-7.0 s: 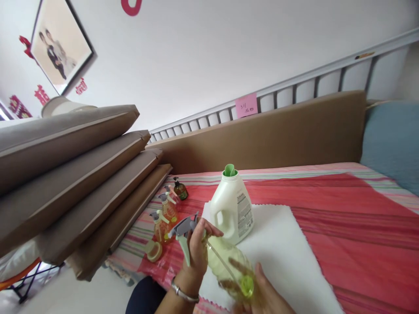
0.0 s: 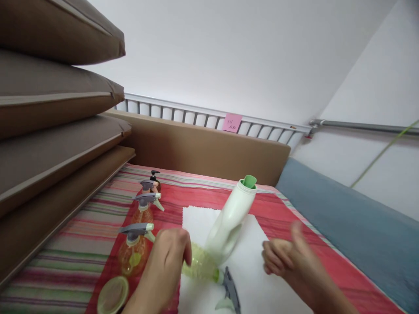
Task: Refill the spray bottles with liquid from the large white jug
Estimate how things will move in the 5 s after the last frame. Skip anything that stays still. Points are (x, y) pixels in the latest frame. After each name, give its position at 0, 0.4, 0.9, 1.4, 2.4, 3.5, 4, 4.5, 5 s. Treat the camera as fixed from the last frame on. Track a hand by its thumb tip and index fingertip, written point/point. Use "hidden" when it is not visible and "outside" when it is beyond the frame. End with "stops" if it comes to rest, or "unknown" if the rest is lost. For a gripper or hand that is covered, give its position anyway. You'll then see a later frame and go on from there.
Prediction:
yellow-green translucent spray bottle: (200, 264) (200, 264) (200, 264) (200, 264) (206, 267) (241, 296) hidden outside outside
grey trigger spray head: (230, 291) (230, 291) (230, 291) (230, 291) (230, 293) (243, 241) outside outside outside
left hand: (178, 237)/(182, 270) (185, 215)/(189, 253) (189, 218)/(199, 236) (186, 218)/(191, 254) (206, 283)/(207, 246) outside/(226, 256) unknown
right hand: (292, 227)/(289, 268) (284, 224)/(282, 266) (283, 235)/(271, 257) (286, 233)/(283, 272) (267, 248)/(262, 286) outside/(235, 268) unknown

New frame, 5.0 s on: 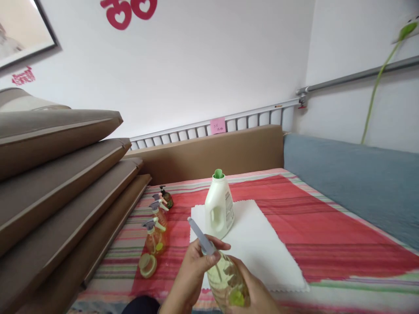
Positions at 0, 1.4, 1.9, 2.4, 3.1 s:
yellow-green translucent spray bottle: (227, 282) (217, 258) (210, 252) (209, 255) (214, 234)
grey trigger spray head: (202, 239) (204, 245) (197, 246) (196, 250) (204, 220)
large white jug with green spout: (219, 206) (219, 206) (219, 206) (223, 209) (277, 235)
left hand: (222, 252)/(223, 244) (218, 246)/(211, 236) (214, 247)/(207, 239) (213, 249)/(207, 241) (217, 227)/(213, 220)
right hand: (225, 303)/(215, 260) (209, 266)/(215, 244) (221, 225)/(220, 222) (213, 200)/(212, 207) (280, 227)/(297, 242)

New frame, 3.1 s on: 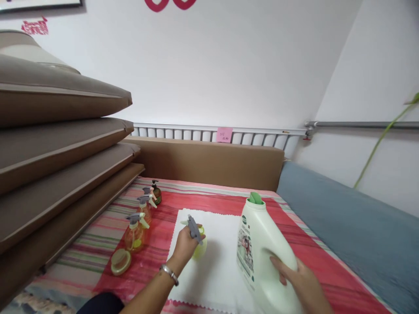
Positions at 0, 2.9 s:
grey trigger spray head: (193, 228) (194, 239)
large white jug with green spout: (264, 260) (257, 254)
left hand: (204, 237)/(201, 228) (204, 248)/(199, 233)
right hand: (272, 254)/(286, 274) (246, 239)/(257, 245)

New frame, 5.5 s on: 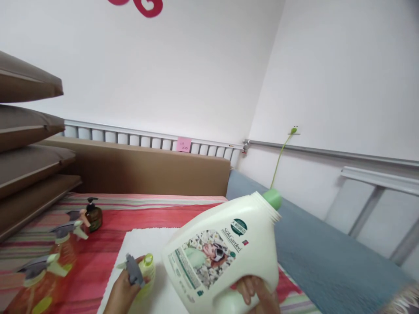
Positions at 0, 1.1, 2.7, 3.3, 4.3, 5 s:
yellow-green translucent spray bottle: (144, 283) (148, 276) stops
large white jug with green spout: (224, 254) (196, 293) (205, 283) stops
right hand: (252, 274)/(253, 294) (201, 283)/(204, 283) (199, 266)/(200, 259) (198, 265)/(199, 257) (197, 263)/(199, 255) (197, 261)/(199, 253)

